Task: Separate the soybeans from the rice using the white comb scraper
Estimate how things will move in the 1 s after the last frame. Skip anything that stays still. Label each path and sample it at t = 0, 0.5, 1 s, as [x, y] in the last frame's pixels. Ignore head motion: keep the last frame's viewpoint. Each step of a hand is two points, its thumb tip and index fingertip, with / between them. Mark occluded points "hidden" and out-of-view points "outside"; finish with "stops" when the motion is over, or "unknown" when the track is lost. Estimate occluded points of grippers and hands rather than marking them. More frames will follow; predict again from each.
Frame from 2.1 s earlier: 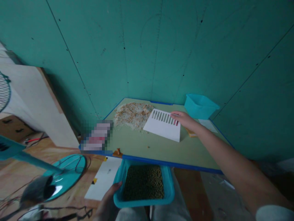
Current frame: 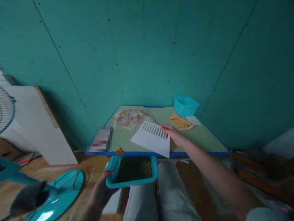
white comb scraper: [153, 139] [156, 131] [160, 131]
teal tub of soybeans: [133, 171] [144, 171] [156, 177]
left hand: [116, 170]/[119, 167] [127, 164]/[130, 158] [139, 177]/[140, 178]
right hand: [160, 128]/[159, 129] [168, 125]/[167, 126] [173, 125]/[170, 126]

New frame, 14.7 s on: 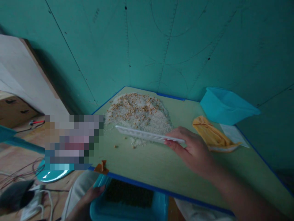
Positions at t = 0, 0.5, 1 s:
white comb scraper: [149, 136] [139, 150] [141, 155]
right hand: [167, 143]/[164, 143] [161, 155]/[157, 153] [160, 161]/[158, 158]

